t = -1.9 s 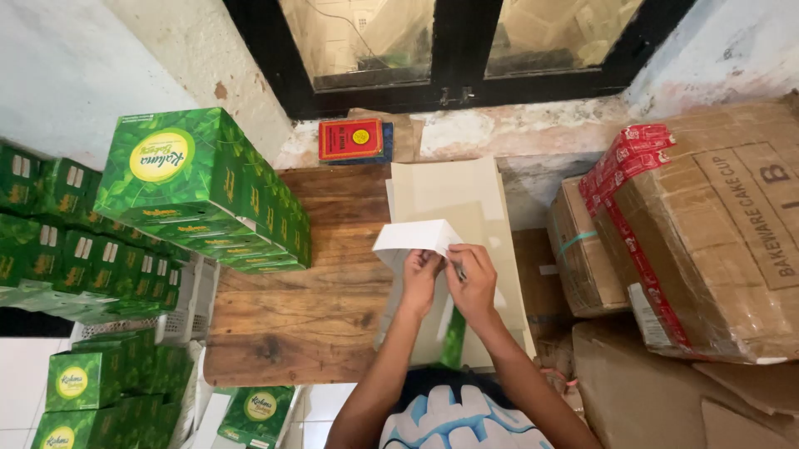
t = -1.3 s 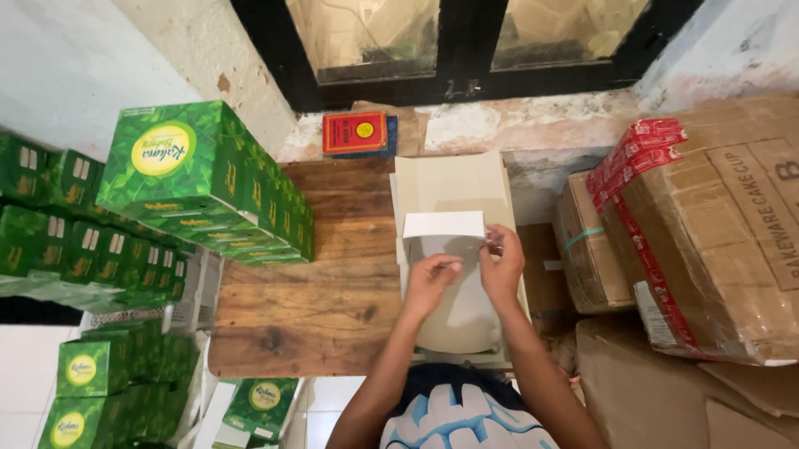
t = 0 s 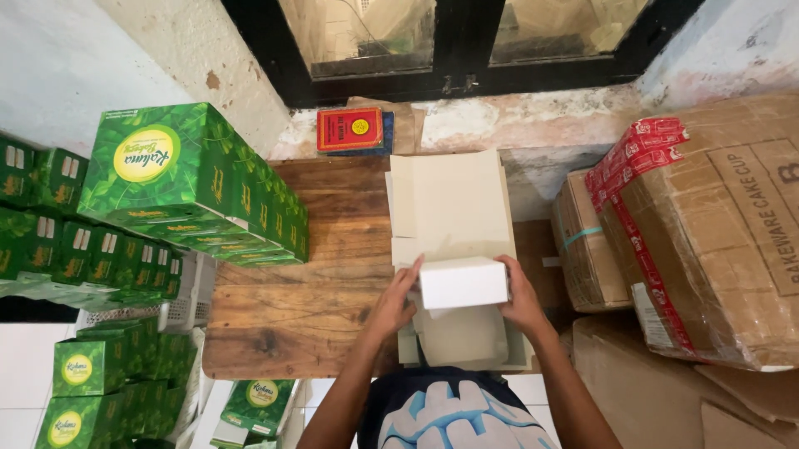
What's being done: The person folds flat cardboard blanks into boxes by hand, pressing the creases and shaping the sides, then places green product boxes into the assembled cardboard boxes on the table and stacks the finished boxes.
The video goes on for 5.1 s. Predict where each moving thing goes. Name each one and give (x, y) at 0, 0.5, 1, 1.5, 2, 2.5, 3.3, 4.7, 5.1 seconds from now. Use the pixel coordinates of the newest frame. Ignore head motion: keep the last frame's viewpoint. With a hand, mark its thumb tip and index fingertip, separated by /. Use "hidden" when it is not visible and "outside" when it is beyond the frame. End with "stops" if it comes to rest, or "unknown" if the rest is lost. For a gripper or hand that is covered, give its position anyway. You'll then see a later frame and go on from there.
green bakery box with white underside: (463, 293) (466, 300) (461, 291) (460, 286) (463, 297) (465, 309) (462, 321) (462, 295) (446, 291)
left hand: (413, 307)/(422, 258) (410, 309)/(428, 271) (411, 303)/(416, 258) (413, 302)/(416, 258) (412, 301)/(418, 262) (413, 302)/(429, 282) (435, 325)/(411, 293) (444, 342)/(419, 264) (412, 267)/(407, 272)
right hand: (496, 299)/(496, 258) (499, 302)/(500, 264) (507, 298)/(498, 271) (505, 300)/(497, 275) (513, 285)/(499, 270) (501, 283)/(490, 269) (487, 331)/(501, 300) (512, 271)/(493, 258) (477, 272)/(477, 256)

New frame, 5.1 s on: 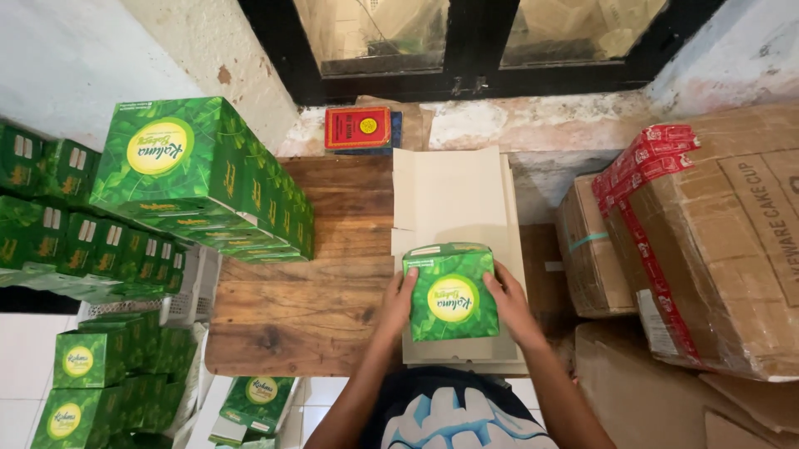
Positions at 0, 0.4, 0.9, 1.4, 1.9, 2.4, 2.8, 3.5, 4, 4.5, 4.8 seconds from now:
green bakery box with white underside: (452, 294) (453, 300) (452, 293) (457, 292) (434, 298) (348, 287) (269, 293) (281, 277) (280, 270) (255, 271) (255, 271)
left hand: (419, 269)/(413, 274) (425, 270)/(416, 273) (418, 287)/(414, 261) (423, 283)/(416, 260) (388, 311)/(384, 279) (330, 352)/(278, 278) (255, 352)/(221, 288) (259, 317)/(235, 272) (253, 308)/(236, 264) (225, 333)/(185, 283) (193, 304)/(176, 282)
right hand: (484, 276)/(484, 259) (481, 278)/(485, 267) (483, 286)/(487, 270) (496, 285)/(495, 271) (478, 285)/(477, 277) (409, 281)/(408, 262) (312, 289)/(323, 266) (319, 284)/(327, 262) (317, 279)/(327, 257) (333, 283)/(339, 264) (405, 273)/(410, 266)

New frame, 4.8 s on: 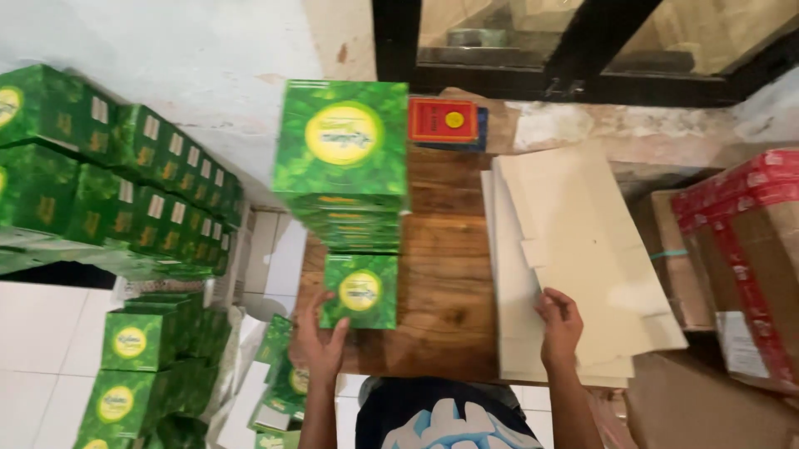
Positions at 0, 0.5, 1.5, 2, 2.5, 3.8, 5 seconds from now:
cardboard box blank, beige inside and green outside: (589, 249) (604, 239) (571, 266) (562, 265) (559, 257) (571, 249) (576, 248)
left hand: (348, 320)/(328, 295) (561, 302)/(547, 286) (525, 302)/(522, 300) (549, 324)/(530, 295) (565, 340)/(541, 302) (558, 376)/(560, 338) (547, 314)/(536, 324)
right hand: (549, 301)/(550, 292) (613, 291)/(635, 270) (628, 317)/(630, 308) (612, 327)/(610, 303) (573, 338)/(585, 299) (597, 350)/(606, 337) (618, 321)/(625, 323)

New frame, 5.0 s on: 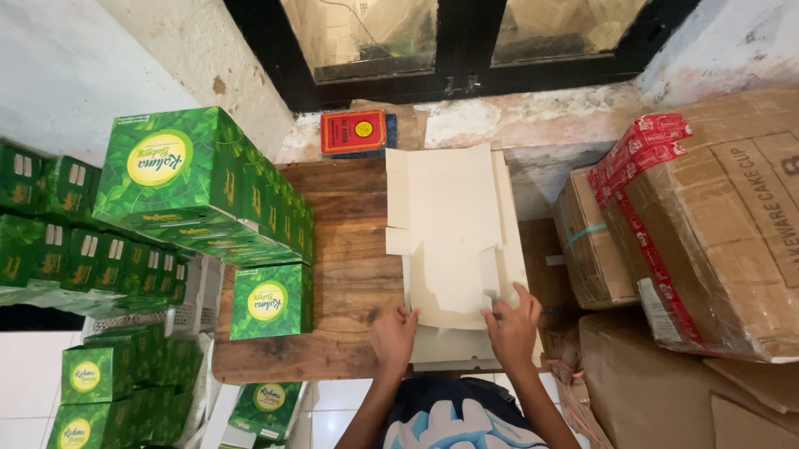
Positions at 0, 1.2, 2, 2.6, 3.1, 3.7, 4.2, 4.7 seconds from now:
left hand: (417, 312)/(407, 323) (491, 315)/(477, 308) (491, 308)/(479, 306) (486, 308)/(479, 304) (483, 305)/(479, 303) (482, 308)/(476, 306) (487, 312)/(483, 309) (472, 312)/(469, 307)
right hand: (483, 311)/(494, 312) (489, 301)/(494, 309) (491, 306)/(504, 298) (485, 307)/(496, 299) (483, 306)/(492, 300) (484, 313)/(490, 307) (484, 317)/(495, 315) (488, 316)/(499, 322)

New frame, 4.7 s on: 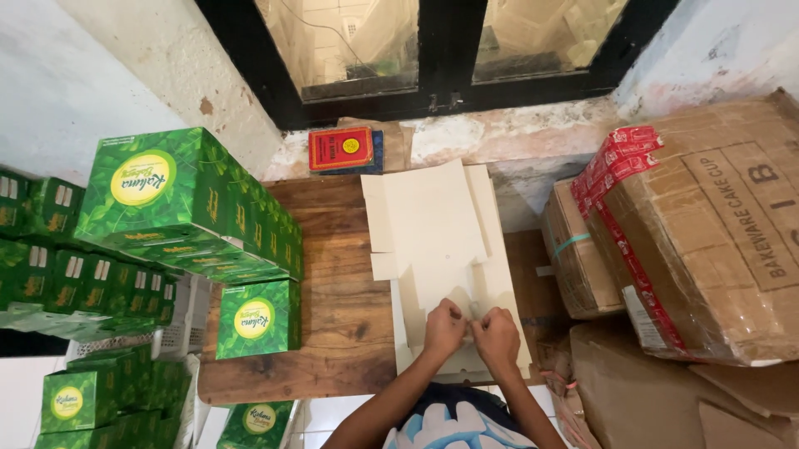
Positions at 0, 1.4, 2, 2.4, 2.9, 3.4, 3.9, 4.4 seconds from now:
left hand: (460, 321)/(457, 316) (419, 330)/(413, 321) (421, 330)/(408, 320) (424, 328)/(407, 320) (425, 329)/(409, 323) (427, 333)/(413, 320) (427, 335)/(416, 321) (423, 337)/(420, 326)
right hand: (476, 324)/(487, 330) (427, 331)/(433, 335) (425, 330)/(425, 327) (424, 331)/(426, 329) (428, 331)/(426, 327) (429, 333)/(431, 330) stops

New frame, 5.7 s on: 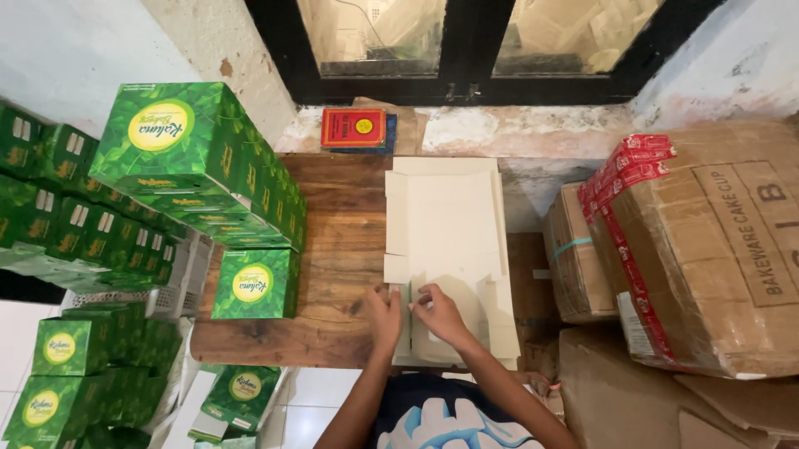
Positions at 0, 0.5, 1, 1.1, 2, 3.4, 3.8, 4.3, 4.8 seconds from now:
cardboard box blank, beige inside and green outside: (446, 264) (444, 266) (449, 273) (450, 272) (457, 275) (458, 258) (461, 258) (455, 270) (456, 268)
left hand: (395, 288)/(381, 284) (410, 278)/(408, 275) (408, 294)/(409, 275) (415, 298)/(417, 277) (411, 267)/(407, 265) (409, 274)/(406, 270) (411, 284)/(415, 272) (416, 286)/(409, 281) (414, 290)/(407, 282)
right hand: (411, 307)/(420, 292) (408, 318)/(406, 303) (417, 290)/(420, 281) (408, 286)/(413, 278) (422, 285)/(425, 288) (417, 276)/(417, 271) (418, 278)/(417, 274) (415, 286)/(412, 277) (418, 286)/(415, 283)

